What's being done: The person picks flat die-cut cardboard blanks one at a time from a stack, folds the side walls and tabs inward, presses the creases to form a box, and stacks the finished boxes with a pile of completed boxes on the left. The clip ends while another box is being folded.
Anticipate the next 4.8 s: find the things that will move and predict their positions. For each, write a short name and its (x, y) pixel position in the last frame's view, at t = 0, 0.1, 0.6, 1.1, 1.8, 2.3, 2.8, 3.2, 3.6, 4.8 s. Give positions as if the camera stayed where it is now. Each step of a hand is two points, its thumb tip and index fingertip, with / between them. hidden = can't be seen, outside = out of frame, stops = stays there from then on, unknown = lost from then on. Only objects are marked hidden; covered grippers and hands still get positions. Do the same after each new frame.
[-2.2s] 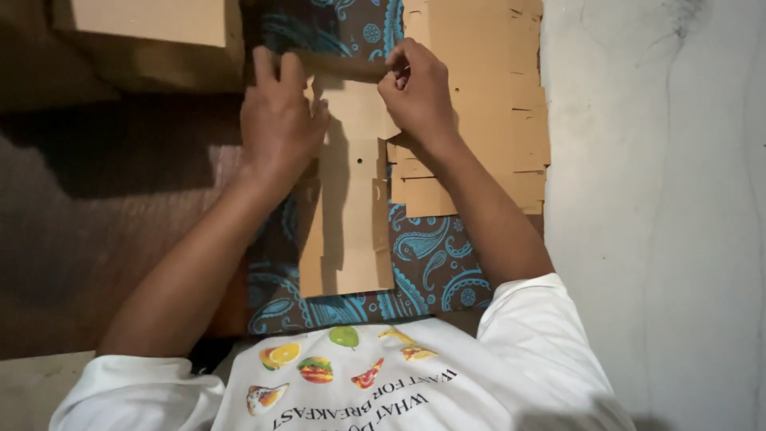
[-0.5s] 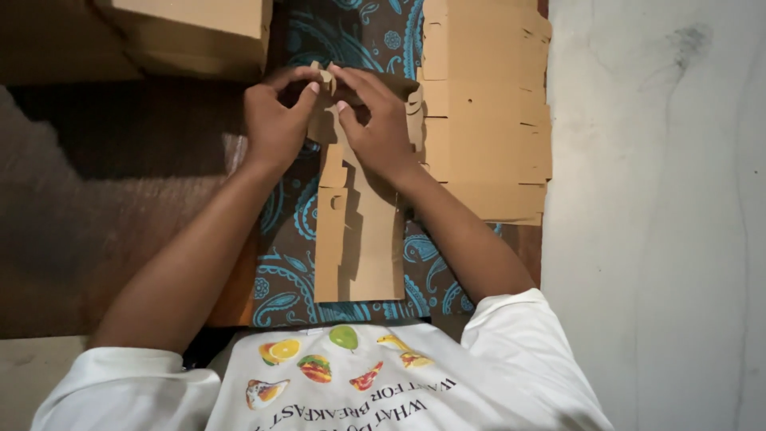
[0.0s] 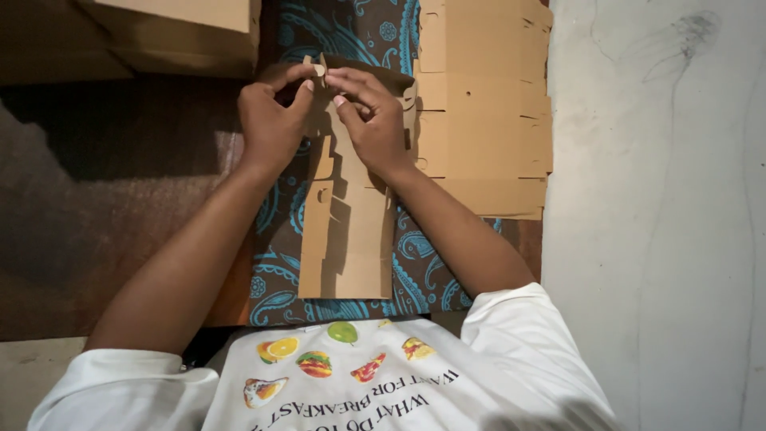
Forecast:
brown die-cut cardboard box: (356, 178) (355, 179) (355, 178) (354, 179) (352, 177) (350, 177) (349, 176) (348, 175) (348, 174) (354, 132)
left hand: (307, 88)/(311, 70) (308, 90)/(310, 71) (311, 93)/(315, 70) (315, 99)/(320, 74) (311, 95)/(317, 60) (314, 99)/(322, 65) (312, 99)/(318, 60) (314, 102)/(323, 57) (317, 101)/(321, 71) (382, 110)/(383, 83)
right hand: (338, 104)/(326, 80) (337, 108)/(324, 80) (337, 113)/(324, 84) (332, 116)/(320, 80) (341, 109)/(337, 65) (338, 109)/(334, 68) (337, 107)/(336, 65) (336, 111)/(328, 67) (334, 111)/(325, 74) (380, 169)/(389, 135)

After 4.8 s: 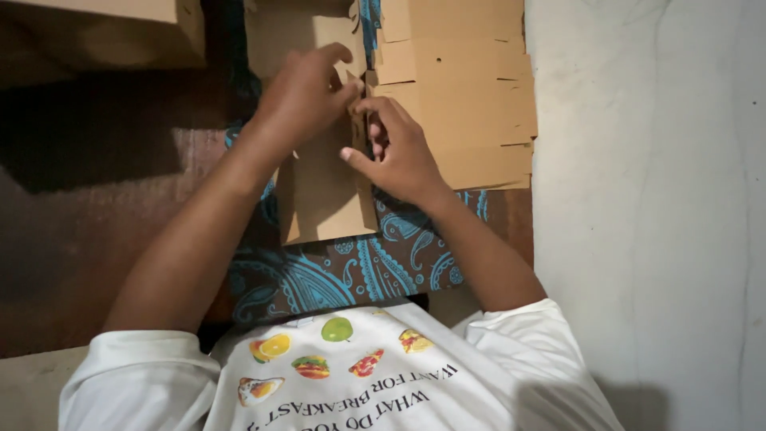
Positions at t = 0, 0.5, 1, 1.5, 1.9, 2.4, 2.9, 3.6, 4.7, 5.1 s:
brown die-cut cardboard box: (321, 114) (323, 105) (325, 111) (330, 112) (330, 114) (333, 111) (338, 118) (324, 111) (328, 108) (330, 98)
left hand: (349, 88)/(346, 59) (368, 137)/(373, 109) (387, 179)/(380, 124) (382, 181)/(382, 130) (382, 177)/(383, 133) (382, 182)/(384, 134) (307, 145)/(267, 134) (270, 110)/(262, 121) (265, 120)/(255, 107) (268, 119)/(258, 105)
right hand: (352, 151)/(357, 113) (390, 126)/(388, 107) (394, 127)/(395, 109) (394, 124)/(399, 113) (391, 129)/(395, 112) (387, 122)/(392, 117) (384, 122)/(401, 105) (307, 189)/(285, 160) (299, 168)/(292, 132) (293, 164)/(288, 116)

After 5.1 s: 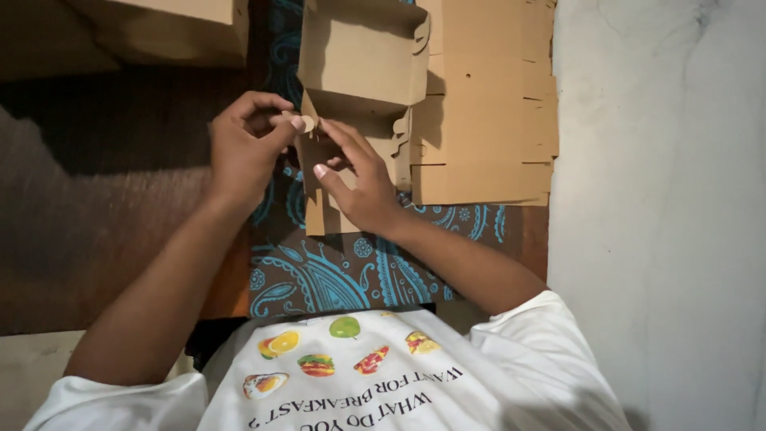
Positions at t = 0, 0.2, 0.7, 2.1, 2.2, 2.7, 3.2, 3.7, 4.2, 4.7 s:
brown die-cut cardboard box: (359, 105) (360, 103) (356, 105) (354, 104) (353, 104) (353, 105) (351, 106) (355, 104) (358, 95) (348, 88)
left hand: (297, 122)/(289, 107) (295, 119)/(286, 107) (303, 126)/(292, 111) (295, 118)/(278, 108) (294, 119)/(276, 108) (290, 117)/(280, 113) (292, 120)/(289, 114) (307, 133)/(298, 106) (360, 197)/(371, 171) (411, 210)/(394, 177)
right hand: (319, 167)/(318, 120) (318, 168)/(317, 117) (309, 181)/(315, 111) (314, 182)/(306, 130) (315, 178)/(307, 127) (314, 175)/(312, 122) (314, 175)/(300, 133) (326, 169)/(318, 113) (410, 152)/(398, 138) (411, 153)/(407, 141)

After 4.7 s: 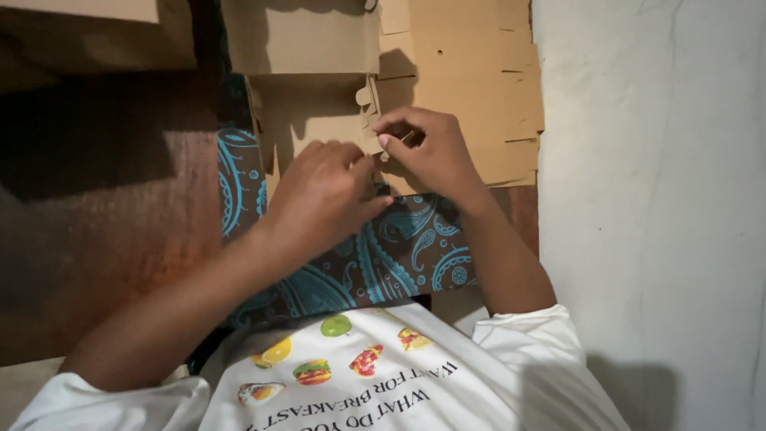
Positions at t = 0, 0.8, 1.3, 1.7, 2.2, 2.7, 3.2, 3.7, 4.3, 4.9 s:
brown die-cut cardboard box: (311, 79) (316, 65) (318, 68) (319, 68) (318, 65) (318, 58) (311, 55) stops
left hand: (387, 200)/(367, 169) (356, 147)/(363, 145) (358, 142)/(365, 133) (358, 144)/(365, 137) (360, 152)/(375, 139) (270, 126)/(250, 129) (246, 125)/(254, 133) (261, 130)/(266, 129) (266, 134)/(266, 132) (267, 137)/(269, 134)
right hand: (384, 143)/(378, 130) (379, 125)/(384, 107) (373, 138)/(378, 118) (387, 137)/(385, 104) (376, 134)/(376, 113) (345, 151)/(340, 142) (294, 145)/(264, 139) (289, 146)/(258, 138) (295, 147)/(264, 145) (298, 151)/(262, 143)

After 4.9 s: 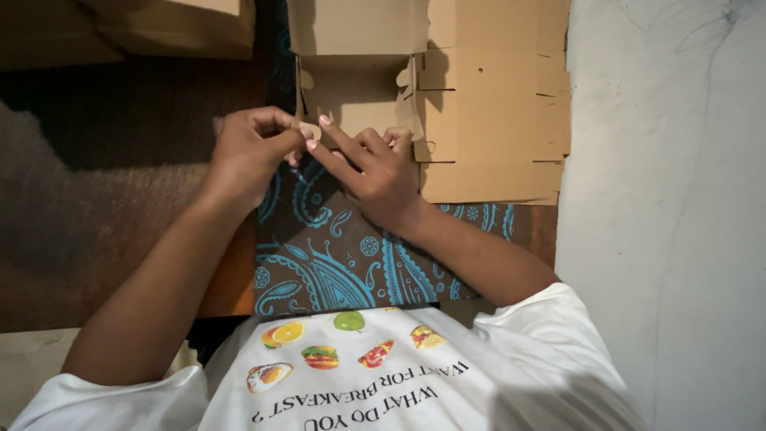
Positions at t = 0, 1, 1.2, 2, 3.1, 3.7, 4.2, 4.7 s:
left hand: (305, 136)/(307, 133) (310, 131)/(311, 131) (306, 131)/(311, 129) (314, 139)/(315, 141) (300, 118)/(306, 121) (310, 123)/(297, 126) (299, 132)/(293, 136) (309, 85)/(273, 24)
right hand: (338, 149)/(305, 138) (336, 150)/(314, 141) (335, 150)/(311, 146) (337, 146)/(321, 134) (322, 154)/(315, 139) (332, 156)/(311, 136) (426, 61)/(447, 37) (436, 72)/(443, 4)

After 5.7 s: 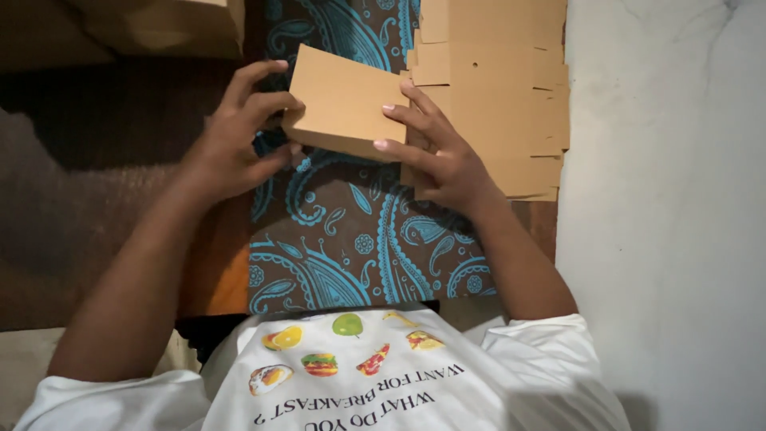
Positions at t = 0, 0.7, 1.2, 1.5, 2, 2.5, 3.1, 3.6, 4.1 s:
brown die-cut cardboard box: (348, 102) (347, 100) (340, 106) (340, 104) (344, 107) (348, 97) outside hidden hidden
left hand: (294, 151)/(294, 106) (298, 146)/(294, 108) (300, 149)/(290, 104) (309, 168)/(287, 113) (310, 153)/(302, 106) (303, 157)/(286, 80) (320, 174)/(340, 140) (322, 171)/(340, 140) (325, 180)/(345, 151)
right hand: (407, 158)/(376, 147) (404, 168)/(385, 140) (381, 158)/(372, 151) (372, 189)/(374, 152) (375, 172)/(368, 108) (390, 138)/(395, 127) (225, 40)/outside outside (410, 146)/(389, 90)

